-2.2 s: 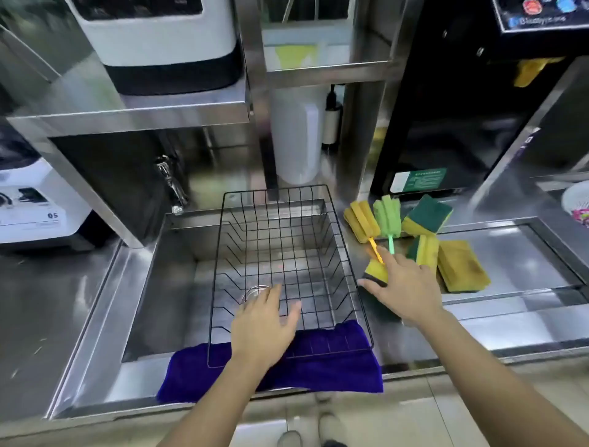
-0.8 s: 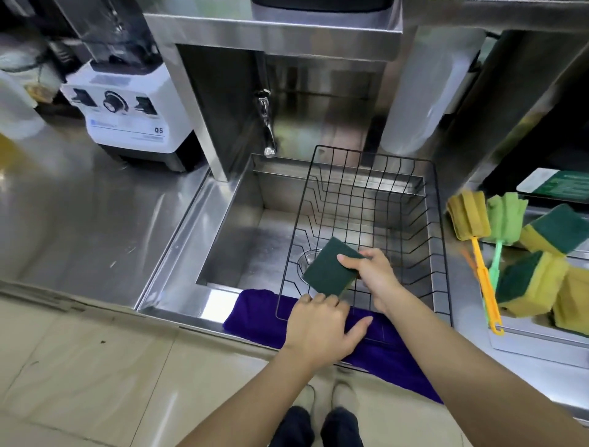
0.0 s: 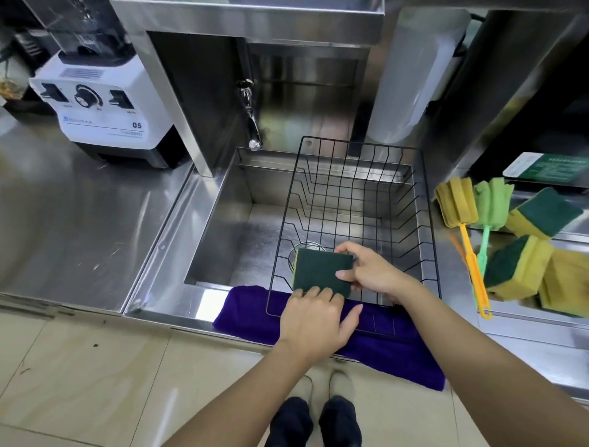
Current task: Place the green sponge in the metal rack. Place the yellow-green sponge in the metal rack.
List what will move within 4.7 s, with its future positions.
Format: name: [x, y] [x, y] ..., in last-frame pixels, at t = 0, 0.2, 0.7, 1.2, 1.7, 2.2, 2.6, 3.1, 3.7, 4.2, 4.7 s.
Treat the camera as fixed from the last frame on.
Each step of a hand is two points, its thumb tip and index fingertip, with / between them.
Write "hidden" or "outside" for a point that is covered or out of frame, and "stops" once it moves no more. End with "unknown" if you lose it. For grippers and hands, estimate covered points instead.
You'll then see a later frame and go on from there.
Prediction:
yellow-green sponge: [517, 267] [517, 267] [517, 267] [517, 267] [536, 219] [339, 204] [326, 229] [325, 239] stops
yellow-green sponge: [566, 282] [566, 282] [566, 282] [566, 282] [566, 282] [566, 282] [566, 282] [566, 282] [566, 282] [566, 282] [585, 238]
left hand: [354, 301]/[329, 314] [353, 301]/[330, 313] [398, 316]/[369, 317] [431, 325]/[402, 308] [421, 326]/[388, 309] [356, 306]/[325, 305] [355, 304]/[326, 300] [354, 304]/[325, 302] [419, 331]/[386, 316] [457, 346]/[424, 311] [455, 345]/[420, 313]
right hand: [337, 274]/[333, 261] [335, 274]/[331, 259] [377, 237]/[374, 228] [500, 265]/[560, 273] [529, 233]/[565, 234] [351, 191]/[371, 191] [338, 219]/[350, 221] [335, 230]/[353, 225] [432, 203]/[469, 184] [528, 280]/[582, 271] outside

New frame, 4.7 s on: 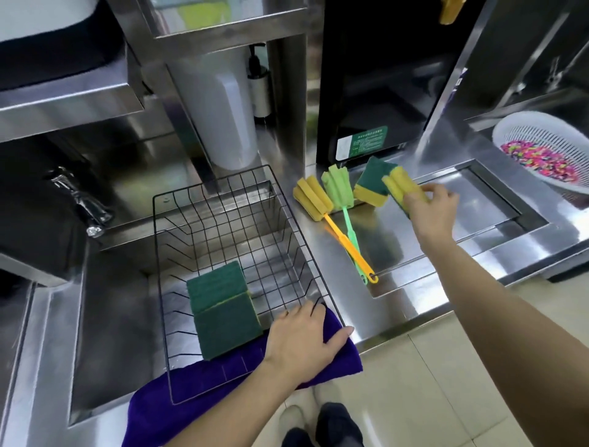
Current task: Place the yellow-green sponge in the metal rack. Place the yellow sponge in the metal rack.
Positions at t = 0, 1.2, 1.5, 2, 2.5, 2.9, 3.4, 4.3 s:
yellow-green sponge: [403, 188] [238, 237] [225, 225] [218, 251] [212, 254] stops
yellow sponge with green pad: [373, 181] [373, 181] [373, 181] [373, 181] [373, 181] [385, 177] [379, 148] [218, 211]
left hand: [351, 327]/[324, 309] [302, 349]/[280, 336] [314, 345]/[289, 330] [318, 342]/[288, 328] [342, 334]/[311, 320] [353, 327]/[321, 312] [353, 327]/[322, 310] [312, 344]/[278, 330]
right hand: [409, 194]/[416, 189] [234, 203]/[243, 224] [235, 223]/[248, 216] [228, 250]/[240, 242] [259, 206]/[258, 208] [372, 185]/[403, 187] [369, 165]/[383, 156] [227, 205]/[224, 198]

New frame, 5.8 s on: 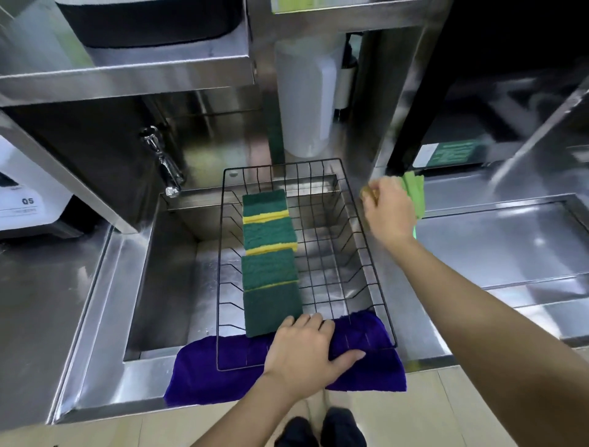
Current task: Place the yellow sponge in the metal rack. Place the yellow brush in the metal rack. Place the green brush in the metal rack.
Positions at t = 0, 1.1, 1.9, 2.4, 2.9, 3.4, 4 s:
yellow sponge brush: [368, 195] [362, 194] [311, 244] [306, 251] stops
green sponge brush: [415, 199] [415, 199] [415, 199] [415, 199] [411, 223] [436, 219] [342, 240]
left hand: [365, 355]/[329, 328] [351, 349]/[319, 344] [345, 351]/[323, 335] [346, 350]/[321, 338] [349, 354]/[321, 335] [334, 349]/[304, 334] [332, 348]/[302, 336]
right hand: [369, 190]/[374, 188] [359, 203]/[366, 208] [305, 251]/[311, 253] [310, 254]/[310, 253] [405, 231]/[417, 222] [421, 258]/[429, 260] [330, 258]/[339, 259]

